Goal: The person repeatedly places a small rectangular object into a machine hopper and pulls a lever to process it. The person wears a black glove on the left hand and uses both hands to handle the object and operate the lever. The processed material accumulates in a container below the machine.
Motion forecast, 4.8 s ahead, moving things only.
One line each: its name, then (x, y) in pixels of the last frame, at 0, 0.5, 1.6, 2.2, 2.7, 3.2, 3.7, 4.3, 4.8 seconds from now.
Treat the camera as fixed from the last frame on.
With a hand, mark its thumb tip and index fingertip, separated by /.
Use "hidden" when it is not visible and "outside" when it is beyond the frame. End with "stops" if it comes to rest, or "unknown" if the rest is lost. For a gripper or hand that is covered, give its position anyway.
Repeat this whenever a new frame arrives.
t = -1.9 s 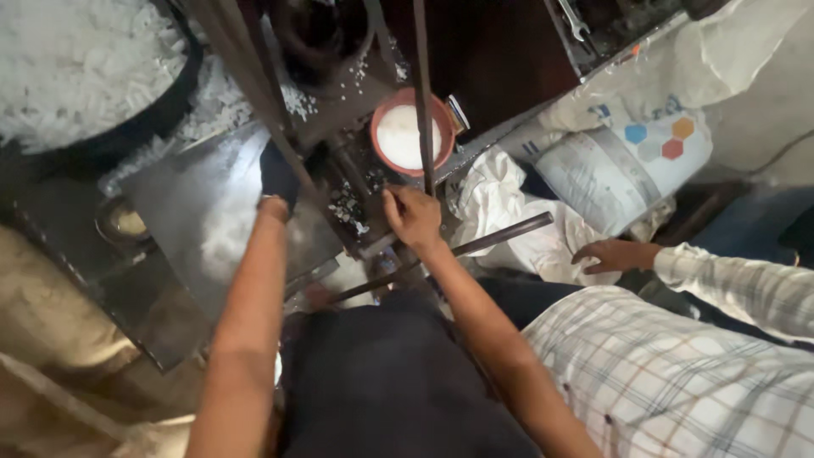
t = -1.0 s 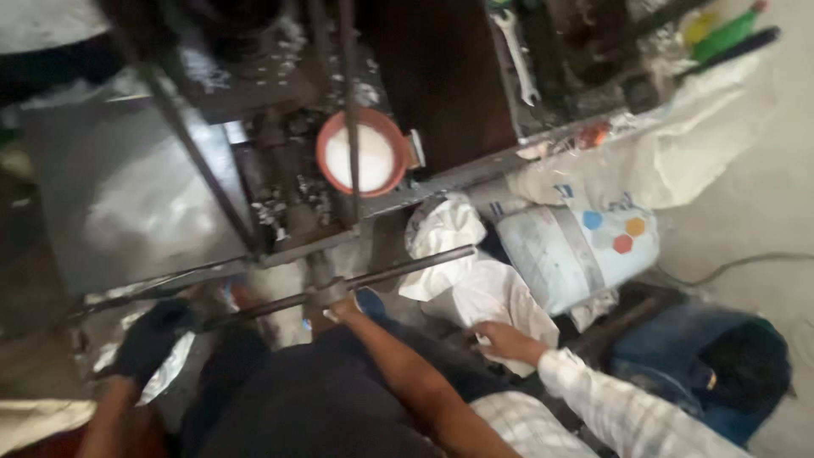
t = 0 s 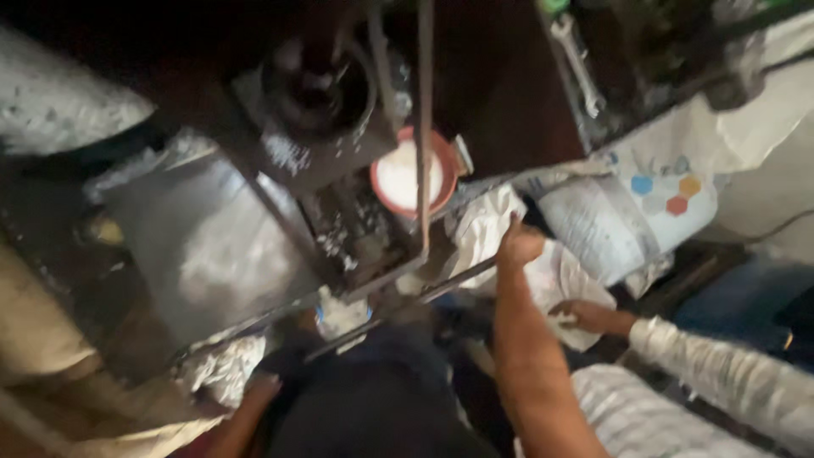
steel T-bar clamp handle: (404, 307) (401, 313) (393, 309) (393, 309) (393, 309) (393, 309) (393, 309) (393, 309) (385, 292)
short black control lever: (808, 39) (808, 39) (768, 16) hidden hidden hidden hidden (776, 62) (811, 47)
left hand: (286, 385)/(285, 371) (295, 294)/(290, 275) (308, 228)/(315, 223) (313, 225)/(324, 231) (316, 227)/(327, 228) (315, 230)/(327, 228) (312, 224)/(325, 229) (310, 222)/(317, 212) (311, 341)/(303, 323)
right hand: (516, 205)/(523, 225) (492, 206)/(496, 212) outside outside outside outside outside (800, 14)/(791, 34) (590, 159)/(582, 157)

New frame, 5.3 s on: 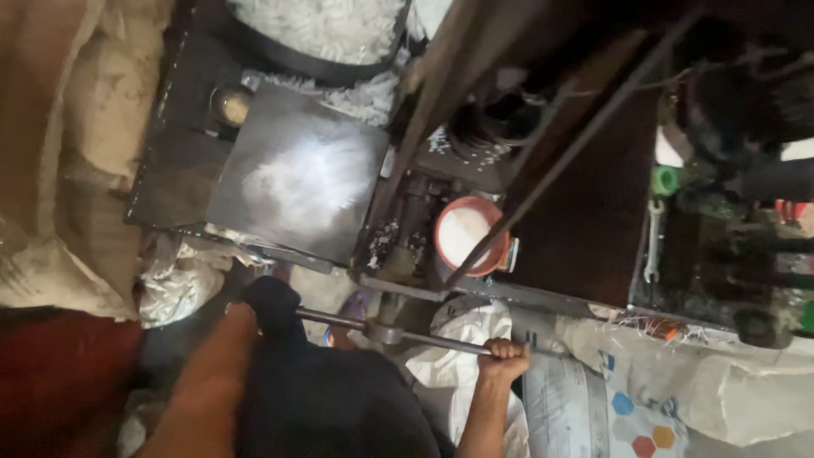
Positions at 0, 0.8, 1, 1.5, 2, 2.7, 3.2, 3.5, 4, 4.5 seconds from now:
steel T-bar clamp handle: (384, 332) (382, 335) (359, 346) (381, 340) (391, 334) stops
rectangular steel mold block: hidden hidden hidden hidden (396, 192) (352, 157) (301, 180) stops
flat steel mold plate: hidden hidden hidden hidden hidden hidden hidden (308, 200) (311, 223) (358, 188)
left hand: (290, 319)/(285, 313) (317, 328)/(312, 321) (328, 318)/(329, 322) (291, 232)/(295, 243) (389, 194)/(386, 177) (341, 179)/(330, 142) (281, 185)/(270, 174) (250, 199)/(258, 199) (285, 256)/(288, 221) (365, 192)/(366, 176)
right hand: (532, 334)/(520, 351) (470, 411)/(449, 422) (260, 356)/(250, 353) (267, 281)/(264, 285) (451, 185)/(447, 180) (442, 201)/(444, 198) (319, 243)/(335, 222) (273, 205)/(341, 173) (284, 234)/(340, 196) (411, 254)/(418, 248)

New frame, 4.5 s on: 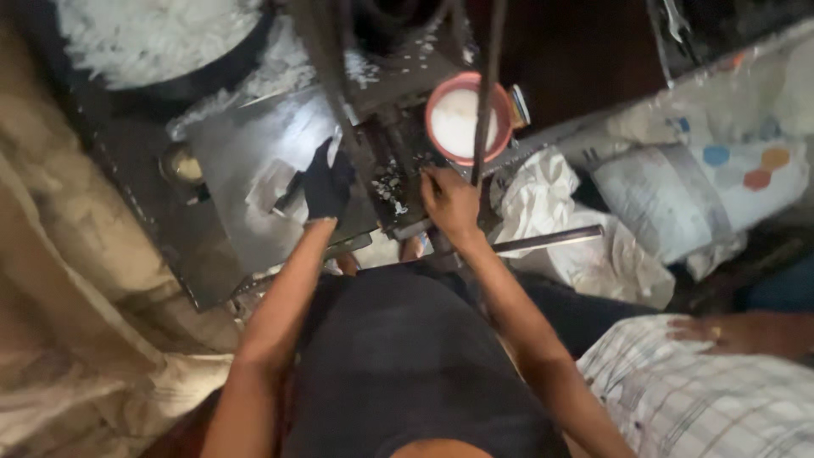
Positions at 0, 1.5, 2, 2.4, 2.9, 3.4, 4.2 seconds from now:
rectangular steel mold block: (273, 187) (322, 197) (326, 189) (320, 191) (286, 192) (291, 192) (279, 189)
left hand: (343, 149)/(333, 133) (317, 209)/(317, 172) (337, 202)/(328, 163) (333, 213)/(321, 162) (265, 165)/(268, 159) (266, 173)/(270, 166) (290, 223)/(256, 190)
right hand: (421, 176)/(422, 166) (420, 172)/(429, 182) (416, 173)/(427, 185) (417, 175)/(421, 172) (315, 210)/(314, 204) (310, 201)/(309, 205) (269, 117)/(270, 123)

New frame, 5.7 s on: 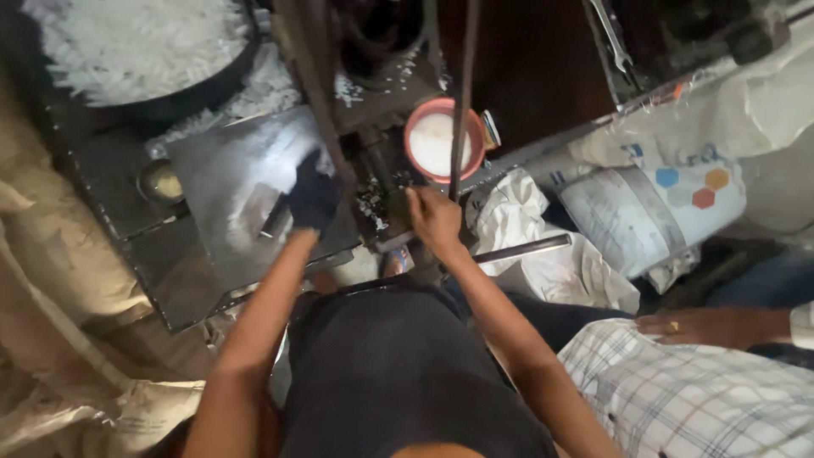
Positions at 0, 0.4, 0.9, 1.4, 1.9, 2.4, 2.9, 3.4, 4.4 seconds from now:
steel T-bar clamp handle: (443, 270) (443, 270) (443, 270) (443, 270) (443, 270) (443, 270) (443, 270) (426, 273) (423, 278)
rectangular steel mold block: (262, 211) (262, 211) (262, 211) (273, 204) (314, 142) (319, 121) (334, 126) (349, 132) (349, 132)
flat steel mold plate: (323, 163) (327, 153) (301, 217) (298, 212) hidden hidden hidden hidden hidden
left hand: (332, 171)/(318, 147) (335, 159)/(325, 152) (281, 248)/(267, 235) (290, 230)/(259, 197) (326, 168)/(303, 135) (335, 144)/(310, 123) (342, 118)/(341, 108) (295, 219)/(304, 233) (323, 315)/(318, 301)
right hand: (406, 194)/(409, 193) (402, 199)/(405, 198) (297, 222)/(315, 176) (287, 209)/(299, 186) (421, 182)/(423, 179) (421, 194)/(424, 191) (419, 196)/(421, 193) (462, 255)/(468, 250) (573, 192)/(554, 198)

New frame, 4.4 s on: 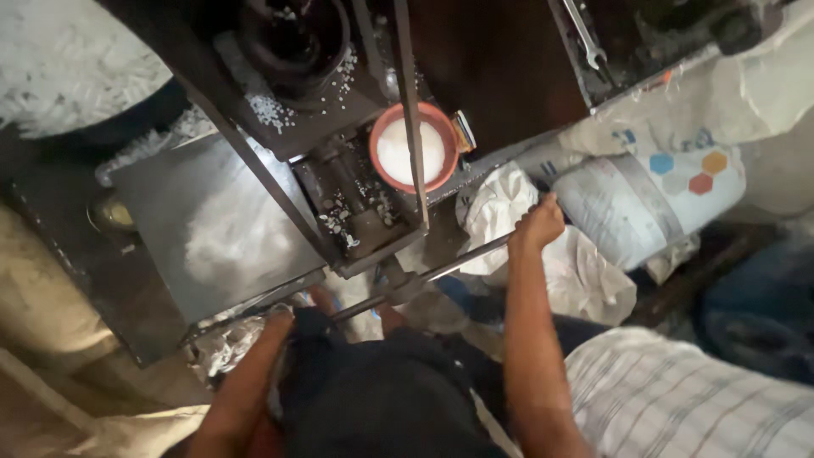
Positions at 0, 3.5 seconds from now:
left hand: (306, 330)/(301, 314) (309, 208)/(316, 204)
right hand: (558, 190)/(538, 196) outside

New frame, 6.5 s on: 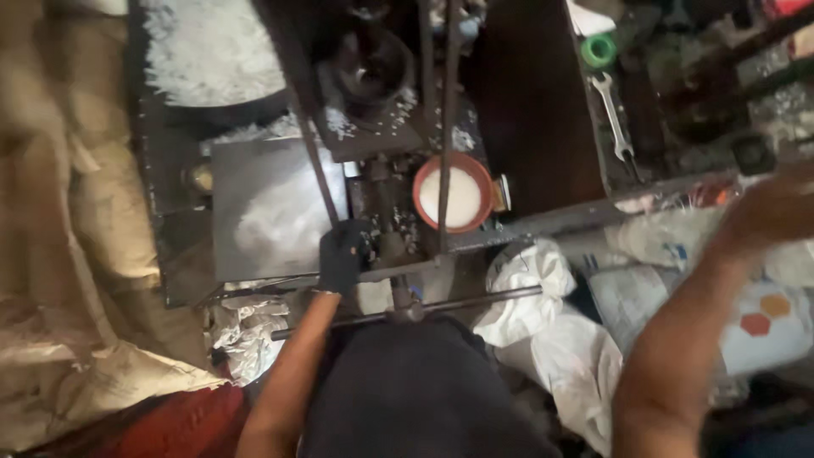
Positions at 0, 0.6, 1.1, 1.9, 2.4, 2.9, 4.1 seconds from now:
handful of white plastic granules: hidden (446, 202) (461, 201) (492, 81) (409, 42) (371, 76) (371, 76)
left hand: (358, 226)/(367, 228) (359, 244)/(359, 232) (353, 231)/(361, 234) (359, 223)/(368, 224) (365, 223)/(370, 225) (361, 230)/(367, 219) (355, 222)/(365, 225)
right hand: (742, 160)/(749, 157) (432, 205)/(436, 197) (458, 171)/(457, 185) (507, 33)/(499, 68) outside outside/(468, 3) (762, 178)/(773, 164)

